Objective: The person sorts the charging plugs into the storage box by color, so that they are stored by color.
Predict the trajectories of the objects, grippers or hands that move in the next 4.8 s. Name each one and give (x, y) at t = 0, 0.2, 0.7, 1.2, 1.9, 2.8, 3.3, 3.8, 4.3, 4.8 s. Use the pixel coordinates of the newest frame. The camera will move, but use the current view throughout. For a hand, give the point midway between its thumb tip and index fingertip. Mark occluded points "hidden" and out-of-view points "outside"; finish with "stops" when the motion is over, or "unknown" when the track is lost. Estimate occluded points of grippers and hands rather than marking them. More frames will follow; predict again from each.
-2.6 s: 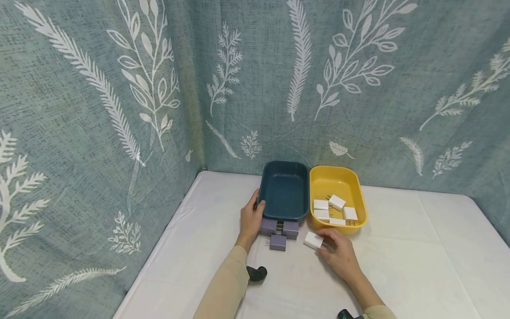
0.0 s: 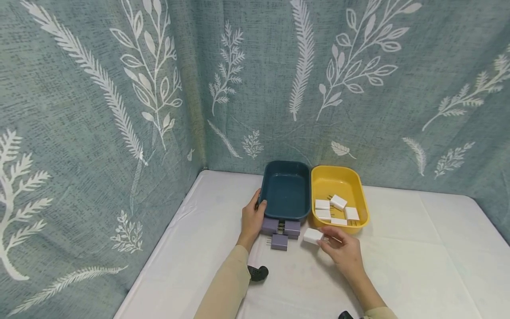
white charging plug: (313, 237) (315, 232) (321, 222) (332, 212) (342, 201) (352, 190) (355, 181) (350, 194) stops
right hand: (308, 233) (309, 230) (316, 221) (327, 209) (337, 198) (345, 188) (349, 179) (350, 176) (351, 185) (353, 194)

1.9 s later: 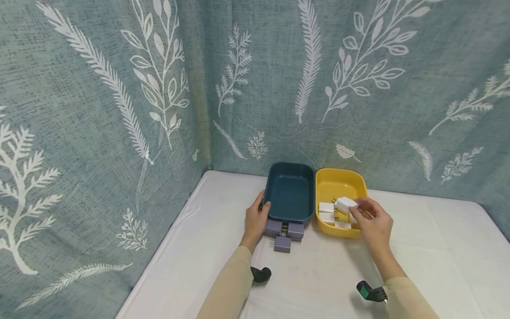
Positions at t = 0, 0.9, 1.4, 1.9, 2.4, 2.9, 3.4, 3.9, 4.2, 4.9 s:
white charging plug: (347, 205) (356, 193) (360, 184) (354, 198) stops
right hand: (341, 201) (349, 191) (353, 183) (355, 180) (356, 188) (358, 198) (359, 202) (362, 209) (362, 213) (351, 221)

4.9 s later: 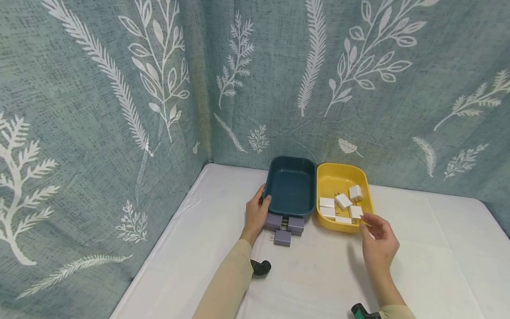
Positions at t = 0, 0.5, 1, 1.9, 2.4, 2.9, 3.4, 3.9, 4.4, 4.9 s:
right hand: (351, 216) (324, 220) (302, 221) (288, 224) (287, 224) (287, 225) (289, 226) (291, 226) (294, 223) (297, 217)

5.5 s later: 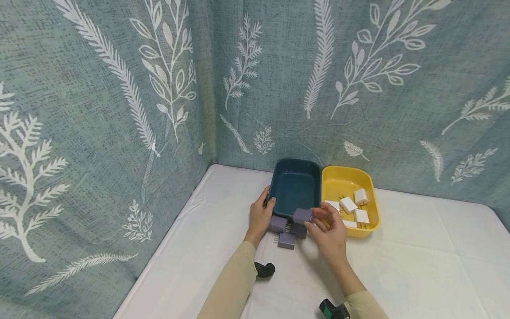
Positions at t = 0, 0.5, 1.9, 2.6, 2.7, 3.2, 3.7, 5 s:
purple charging plug: (303, 215) (305, 209) (286, 191) stops
right hand: (301, 211) (303, 205) (303, 207) (300, 213) (300, 213) (296, 219) (294, 223) (294, 225)

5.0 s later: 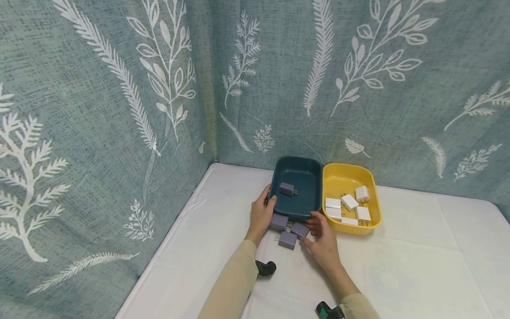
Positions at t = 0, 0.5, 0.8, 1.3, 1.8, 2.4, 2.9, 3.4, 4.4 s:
purple charging plug: (300, 230) (300, 230) (301, 230) (301, 229) (300, 228) (300, 228) (300, 227) (303, 219) (300, 204)
right hand: (295, 223) (295, 223) (296, 222) (297, 222) (297, 221) (296, 222) (295, 223) (299, 217) (294, 202)

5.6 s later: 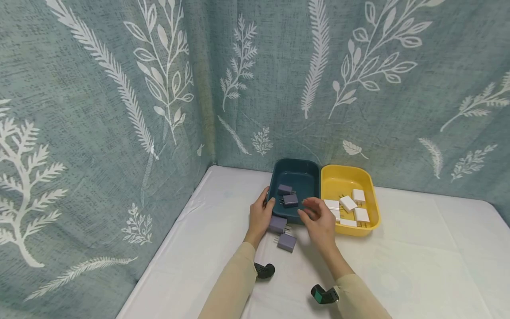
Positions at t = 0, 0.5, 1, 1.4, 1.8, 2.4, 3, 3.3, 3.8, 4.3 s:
right hand: (291, 203) (291, 207) (289, 212) (287, 216) (283, 221) (276, 224) stops

